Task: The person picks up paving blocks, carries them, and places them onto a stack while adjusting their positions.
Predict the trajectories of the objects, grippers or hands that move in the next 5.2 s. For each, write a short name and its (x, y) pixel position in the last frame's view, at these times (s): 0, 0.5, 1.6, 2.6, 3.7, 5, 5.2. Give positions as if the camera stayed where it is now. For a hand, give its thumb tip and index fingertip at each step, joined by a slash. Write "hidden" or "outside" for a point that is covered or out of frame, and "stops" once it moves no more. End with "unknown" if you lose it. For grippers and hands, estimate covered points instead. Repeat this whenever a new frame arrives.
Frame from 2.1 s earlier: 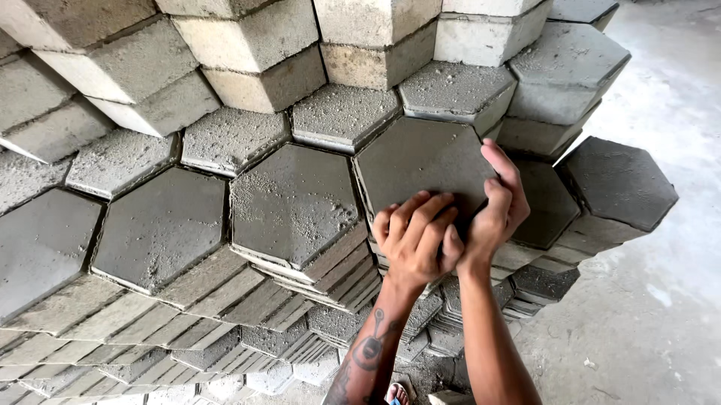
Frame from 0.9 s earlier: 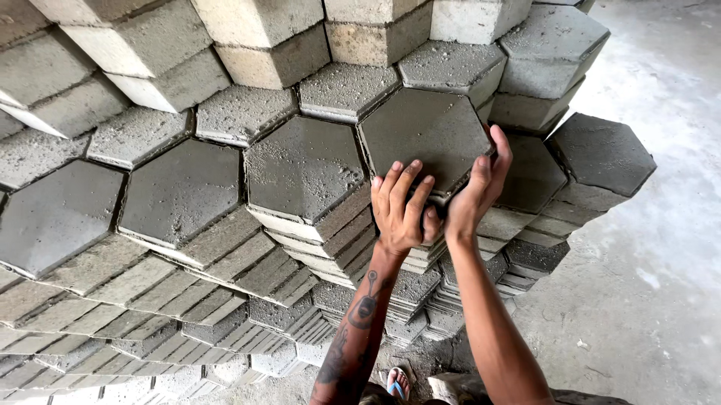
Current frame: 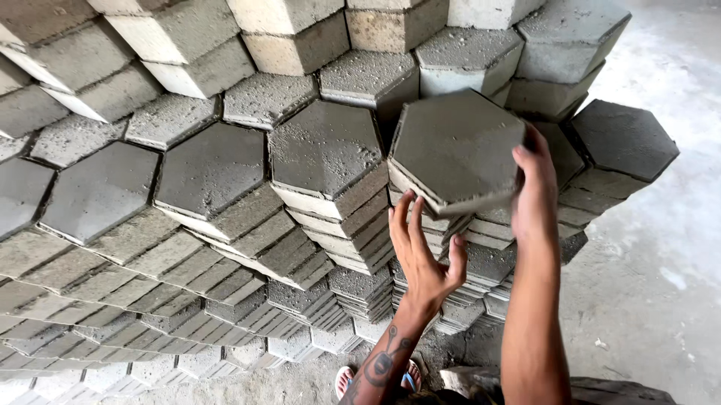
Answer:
grey hexagonal paving block: (460, 150) (478, 178) (444, 119) (440, 123) (444, 124) hidden hidden
left hand: (457, 239)/(422, 198) (496, 268)/(434, 226) (453, 173)/(458, 160) (451, 184)/(455, 167) (416, 246)/(407, 211) outside outside
right hand: (512, 142)/(520, 116) (563, 182)/(558, 144) (483, 148)/(494, 114) (497, 152)/(501, 120) (458, 234)/(466, 192) outside outside

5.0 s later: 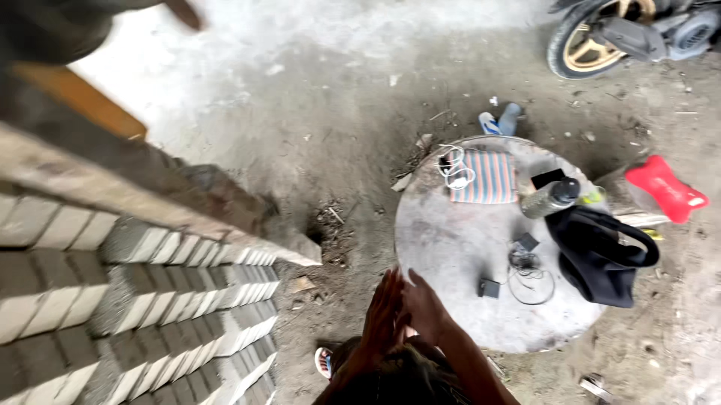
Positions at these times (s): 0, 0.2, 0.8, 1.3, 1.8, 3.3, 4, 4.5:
left hand: (405, 309)/(399, 276) (419, 259)/(416, 246) (389, 164)/(410, 165) (302, 17)/(322, 39) outside outside outside outside
right hand: (410, 270)/(382, 281) (483, 231)/(447, 226) (383, 147)/(388, 143) (305, 31)/(312, 33) outside outside outside outside

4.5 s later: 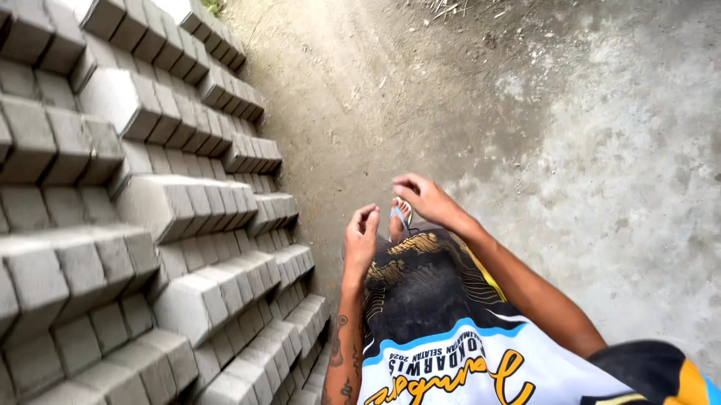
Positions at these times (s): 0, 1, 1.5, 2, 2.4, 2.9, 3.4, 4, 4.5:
left hand: (376, 212)/(376, 206) outside outside outside outside outside outside outside outside
right hand: (395, 187)/(392, 181) outside outside outside outside outside outside outside outside

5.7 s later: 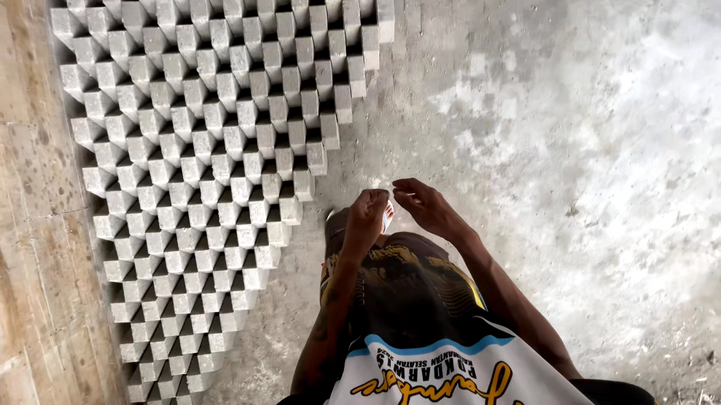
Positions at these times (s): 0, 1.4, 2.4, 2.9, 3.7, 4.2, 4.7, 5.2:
grey hexagonal paving block: hidden (385, 4) (402, 24) outside (328, 94) (339, 281) (424, 401) outside
left hand: (386, 193)/(386, 201) (375, 21)/(377, 26) (384, 17)/(379, 29) outside (302, 114)/(318, 132) (342, 339)/(356, 312) outside outside
right hand: (396, 192)/(391, 186) (384, 19)/(399, 18) (416, 27)/(425, 33) outside (324, 56)/(331, 56) (310, 259)/(313, 251) (385, 390)/(387, 374) outside

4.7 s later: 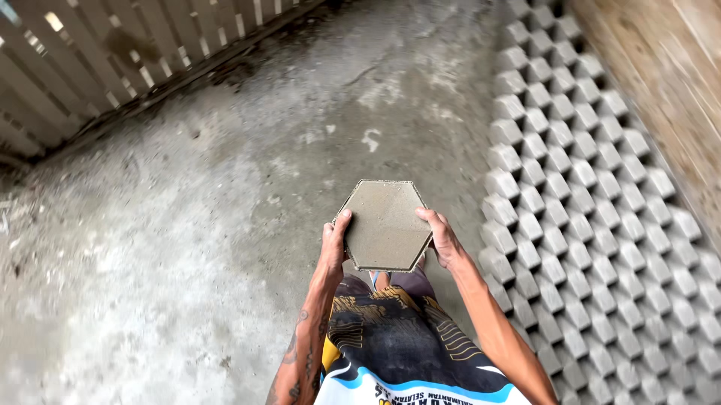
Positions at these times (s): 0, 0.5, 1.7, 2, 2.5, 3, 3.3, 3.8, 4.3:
grey hexagonal paving block: (386, 225) (285, 142) outside outside outside outside outside outside outside
left hand: (347, 211)/(345, 230) (226, 139)/(248, 156) outside outside outside outside outside outside outside
right hand: (419, 210)/(414, 216) (307, 117)/(308, 125) outside outside outside outside outside outside outside

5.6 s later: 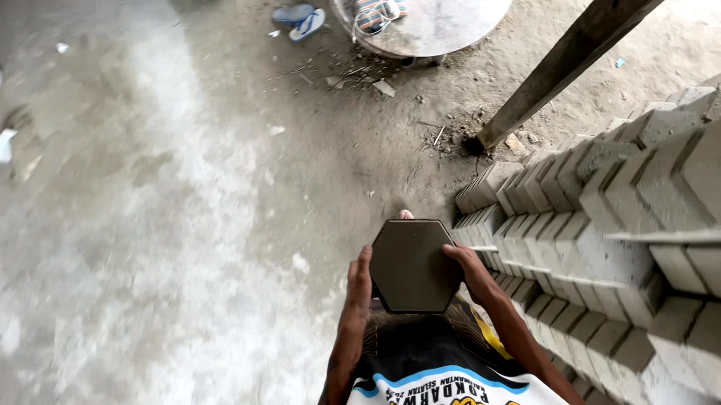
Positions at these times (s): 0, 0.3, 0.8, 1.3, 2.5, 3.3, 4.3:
grey hexagonal paving block: (415, 266) (404, 146) outside outside outside outside outside
left hand: (370, 238)/(354, 252) (360, 107)/(347, 140) outside outside outside outside outside
right hand: (434, 239)/(434, 235) (426, 125)/(422, 135) outside/(429, 13) outside outside (469, 26)/(469, 43) outside

